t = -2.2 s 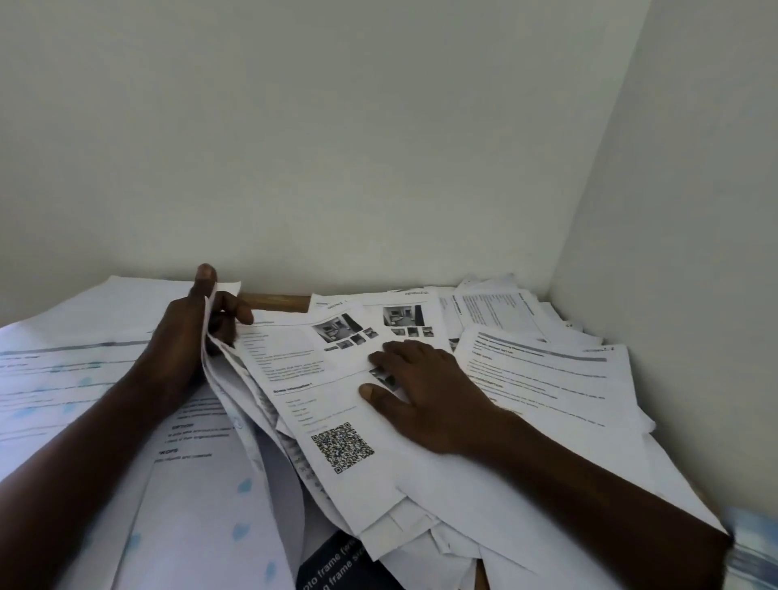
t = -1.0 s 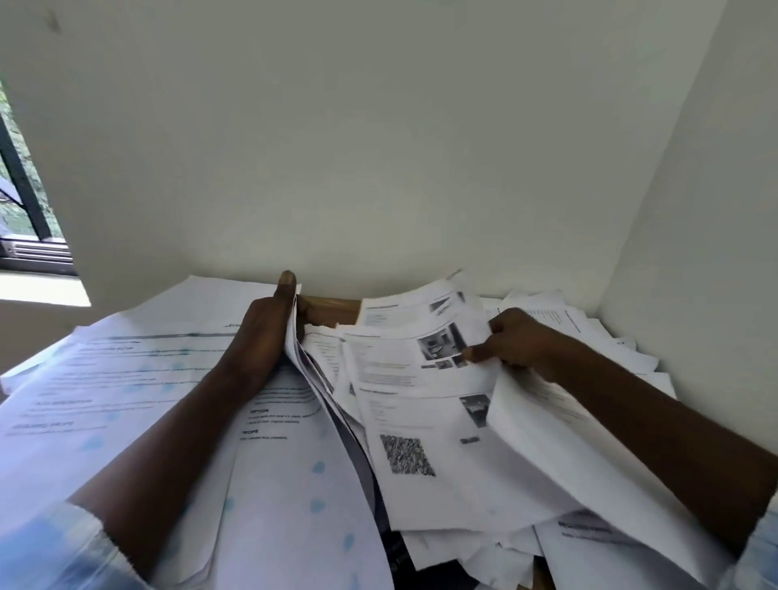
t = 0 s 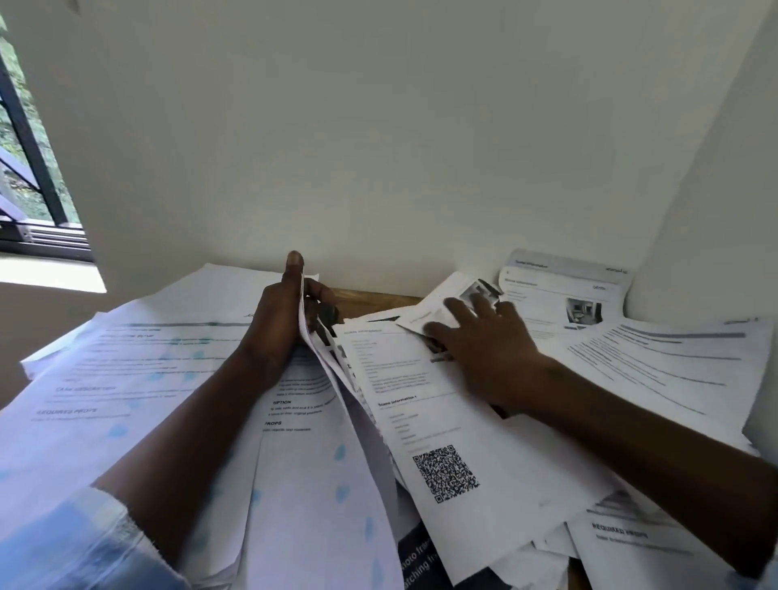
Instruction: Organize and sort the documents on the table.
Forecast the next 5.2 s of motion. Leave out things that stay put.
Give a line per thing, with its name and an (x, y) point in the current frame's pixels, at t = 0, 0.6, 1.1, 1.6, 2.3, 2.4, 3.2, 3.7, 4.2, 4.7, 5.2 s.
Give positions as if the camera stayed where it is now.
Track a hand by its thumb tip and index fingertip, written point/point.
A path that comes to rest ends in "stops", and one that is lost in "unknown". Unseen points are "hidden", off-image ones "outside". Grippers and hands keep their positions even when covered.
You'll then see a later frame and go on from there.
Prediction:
sheet with QR code and photos: (450, 432) (414, 372) (486, 340) (510, 319) (566, 382) (569, 383) (502, 409) (502, 409) (502, 409) (498, 410) (532, 446)
half-printed text sheet: hidden hidden hidden (442, 331) (435, 339) (432, 302) (429, 201) (445, 228) (597, 416) (523, 372) (628, 440)
right hand: (463, 360)/(428, 319) (371, 449)/(354, 338) (480, 409)/(489, 412) (412, 358)/(429, 338) (447, 330)/(472, 312) (445, 284)/(477, 277) (487, 191)/(490, 201) (504, 222)/(507, 230) (607, 302)/(586, 273) (374, 273)/(402, 318) (494, 355)/(501, 318)

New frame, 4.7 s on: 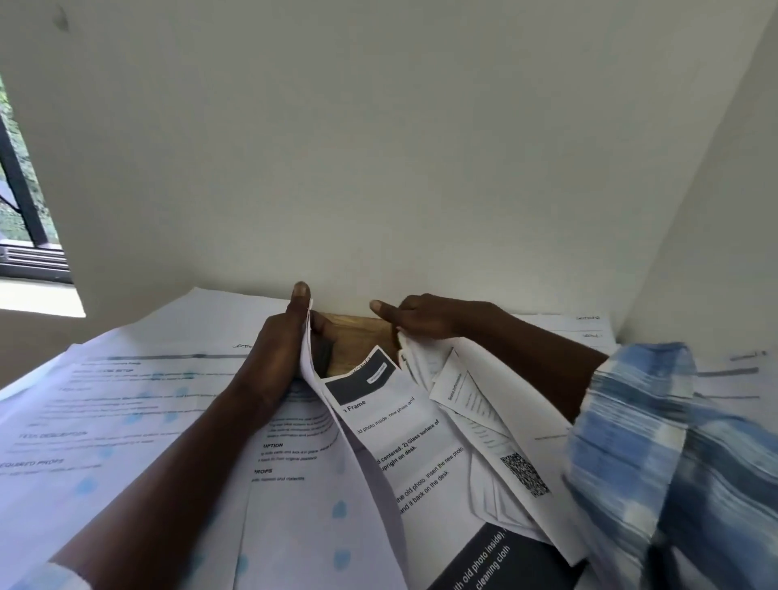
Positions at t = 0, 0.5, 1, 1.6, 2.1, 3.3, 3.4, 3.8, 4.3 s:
thin sheaf of blue-spotted sheets: (310, 480) (308, 480) (311, 481) (311, 475) (305, 482) (276, 497) (278, 499) (290, 501) (293, 496)
sheet with QR code and photos: (504, 450) (539, 487) (535, 491) stops
half-printed text sheet: (529, 408) (641, 482) (590, 467) (677, 501) stops
small bunch of printed sheets: hidden (449, 381) (446, 384) (414, 270) (411, 275) (485, 348) (485, 348) (440, 347) (435, 343)
left hand: (303, 281)/(322, 346) (304, 281)/(329, 344) (302, 280)/(321, 351) (306, 285)/(333, 344) (311, 283)/(318, 344) (333, 309)/(328, 345) (335, 308)/(331, 346) (329, 307)/(338, 348) (325, 299)/(340, 349)
right hand: (371, 302)/(400, 347) (496, 386)/(502, 346) (453, 386)/(456, 363) (424, 229)/(445, 208) (501, 257)/(501, 245) unknown

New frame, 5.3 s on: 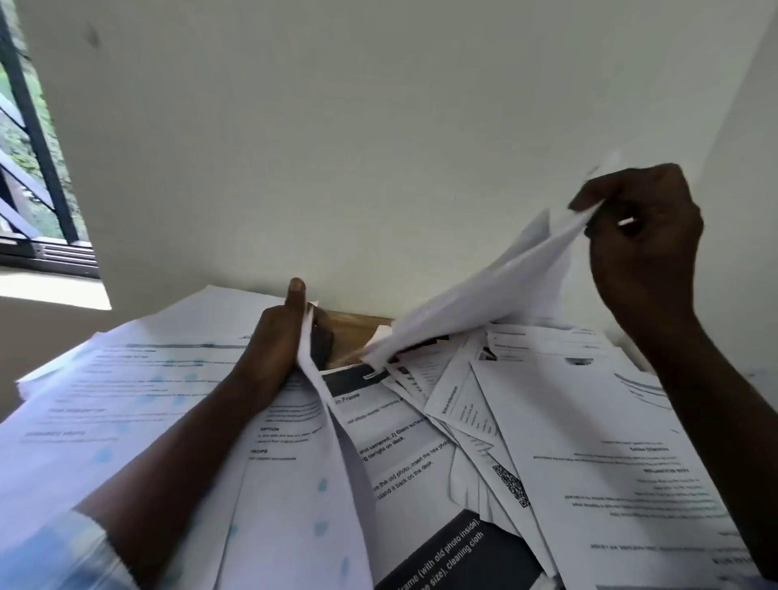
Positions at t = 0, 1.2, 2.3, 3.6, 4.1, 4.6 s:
stack of papers with blue stains: (122, 426) (122, 426) (143, 474) hidden (295, 475) (320, 456)
thin sheaf of blue-spotted sheets: (292, 468) (335, 461) (261, 400) (261, 400) hidden hidden
small bunch of printed sheets: (486, 292) hidden (485, 364) stops
task description sheet: (511, 286) (564, 326) (345, 460) (348, 473) (438, 491) (438, 491)
left hand: (300, 279)/(326, 337) (358, 342)/(363, 327) (261, 310)/(242, 331) unknown
right hand: (599, 215)/(574, 206) (553, 121)/(533, 106) (411, 412)/(405, 377) (388, 389)/(385, 382) (438, 330)/(403, 369) (398, 377)/(395, 378)

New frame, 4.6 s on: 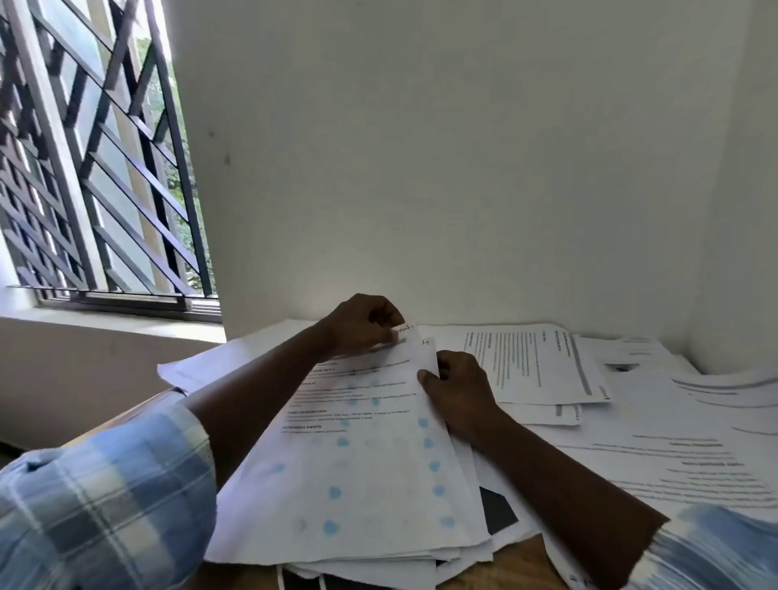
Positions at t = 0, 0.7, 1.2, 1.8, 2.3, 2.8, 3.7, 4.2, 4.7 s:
stack of papers with blue stains: (359, 444) (349, 443) (354, 424) (338, 425) (340, 424) (337, 424) (336, 430) (312, 427) (319, 426)
left hand: (394, 337)/(397, 329) (402, 363)/(393, 349) (368, 316)/(368, 324) (368, 339)/(384, 341) (369, 351)/(388, 340) (366, 354)/(378, 349) (353, 361)/(346, 351) unknown
right hand: (419, 371)/(418, 373) (427, 363)/(419, 365) (435, 361)/(430, 335) (413, 362)/(415, 367) (417, 365)/(421, 367) (413, 366)/(416, 368) (415, 371)/(425, 356) (426, 368)/(429, 372) (430, 362)/(431, 356)

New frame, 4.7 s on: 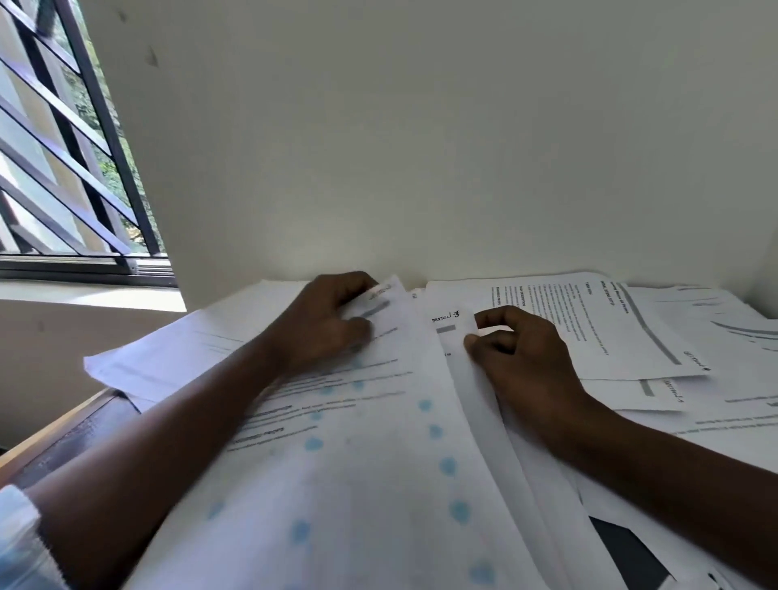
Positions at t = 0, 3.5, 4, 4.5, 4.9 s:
stack of papers with blue stains: (340, 444) (339, 458) (238, 445) (336, 464) (341, 451)
left hand: (371, 323)/(375, 317) (385, 274)/(344, 320) unknown
right hand: (469, 334)/(472, 327) (458, 318)/(428, 310) (433, 366)/(456, 332) (442, 369)/(455, 298) (457, 309)/(452, 285)

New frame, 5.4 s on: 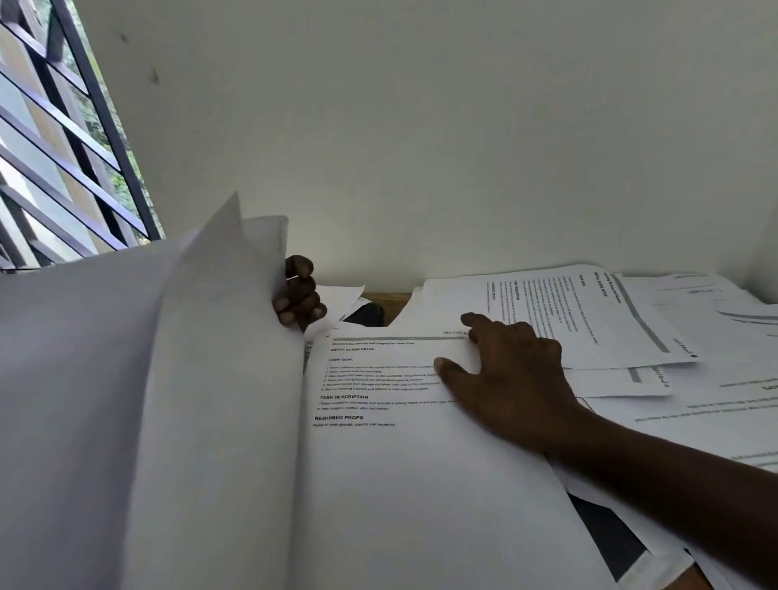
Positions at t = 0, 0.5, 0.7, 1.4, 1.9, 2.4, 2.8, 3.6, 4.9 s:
stack of papers with blue stains: (231, 426) (300, 442) (302, 443) (339, 442) (330, 440) (354, 437) (377, 342) (447, 235) (503, 206)
right hand: (439, 351)/(461, 313) (430, 358)/(465, 313) (448, 351)/(460, 303) (458, 335)/(459, 308) (431, 347)/(437, 313) (398, 381)/(398, 354) (455, 260)/(463, 243) (535, 268)/(559, 246) (585, 263)/(584, 251)

